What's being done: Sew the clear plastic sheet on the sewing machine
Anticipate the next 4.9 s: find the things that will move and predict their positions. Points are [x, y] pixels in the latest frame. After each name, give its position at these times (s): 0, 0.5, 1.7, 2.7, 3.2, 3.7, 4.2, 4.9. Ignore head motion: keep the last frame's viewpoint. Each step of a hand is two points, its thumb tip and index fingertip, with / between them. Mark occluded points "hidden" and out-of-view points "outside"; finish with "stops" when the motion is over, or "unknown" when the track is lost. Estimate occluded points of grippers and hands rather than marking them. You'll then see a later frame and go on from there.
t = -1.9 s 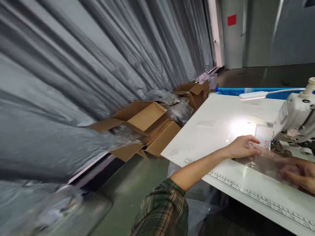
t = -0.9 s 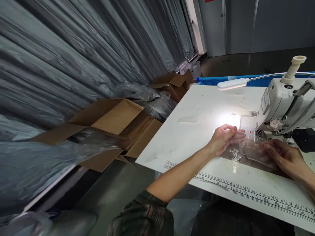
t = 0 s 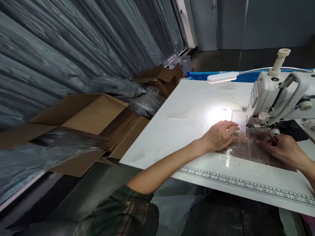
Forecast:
clear plastic sheet: [246, 144] [249, 145] [234, 141] [235, 143] [235, 141] [235, 142] [235, 142] [236, 138]
left hand: [238, 139]/[239, 130] [239, 144]/[242, 135] [232, 132]/[229, 124] [232, 135]/[230, 125] [233, 135]/[230, 125] [232, 135]/[230, 126] [240, 135]/[238, 133] [243, 138]/[247, 130]
right hand: [255, 141]/[268, 144] [257, 138]/[268, 145] [249, 141]/[241, 134] [251, 144]/[242, 139] [253, 142]/[244, 136] [254, 148]/[242, 145] [252, 149]/[243, 146] [253, 146]/[243, 142]

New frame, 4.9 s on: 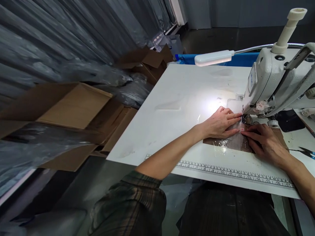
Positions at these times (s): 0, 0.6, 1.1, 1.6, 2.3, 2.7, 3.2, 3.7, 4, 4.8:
clear plastic sheet: [231, 130] [231, 130] [231, 129] [231, 128] [231, 127] [231, 124] [230, 123] [230, 120] stops
left hand: [239, 130]/[243, 121] [238, 129]/[243, 121] [239, 130]/[244, 121] [241, 131]/[241, 127] [239, 135]/[241, 127] [239, 130]/[241, 122] [238, 138]/[239, 136] [236, 135]/[237, 136] [237, 127]/[237, 129] [239, 131]/[239, 131]
right hand: [249, 138]/[239, 134] [249, 138]/[239, 134] [249, 137]/[239, 133] [250, 136]/[239, 133] [250, 136]/[240, 131] [249, 137]/[240, 130] [257, 129]/[248, 125] [254, 130]/[246, 127] [254, 130]/[246, 126] [256, 124]/[249, 125]

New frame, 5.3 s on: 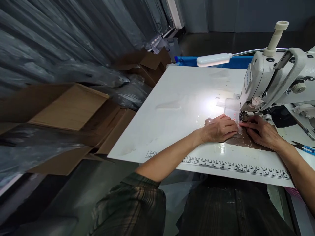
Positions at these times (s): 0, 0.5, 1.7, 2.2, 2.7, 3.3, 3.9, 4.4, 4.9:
clear plastic sheet: [228, 117] [228, 117] [227, 112] [227, 111] [227, 110] [225, 108] [223, 106] stops
left hand: [237, 131]/[236, 133] [236, 132]/[234, 135] [235, 135]/[233, 132] [234, 132]/[236, 126] [236, 132]/[236, 122] [237, 133]/[237, 119] [237, 128]/[240, 113] [238, 127]/[234, 112] [239, 128]/[238, 109]
right hand: [247, 128]/[239, 124] [247, 127]/[239, 123] [245, 128]/[237, 123] [245, 129]/[238, 124] [245, 128]/[239, 123] [254, 116]/[256, 126] [253, 121]/[252, 118] [252, 123]/[248, 118] [252, 122]/[250, 120]

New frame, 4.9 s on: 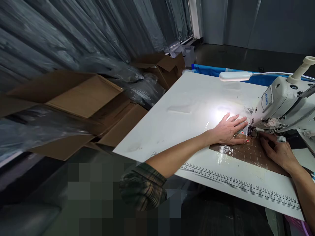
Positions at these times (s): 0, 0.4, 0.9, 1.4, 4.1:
clear plastic sheet: [232, 117] [232, 117] [231, 113] [225, 90] hidden
left hand: [247, 142]/[248, 123] [246, 141]/[247, 122] [244, 129]/[242, 118] [230, 97]/[232, 95] unknown
right hand: [261, 138]/[258, 135] [261, 139]/[256, 132] [260, 140]/[255, 136] [259, 140]/[255, 139] [260, 140]/[256, 142]

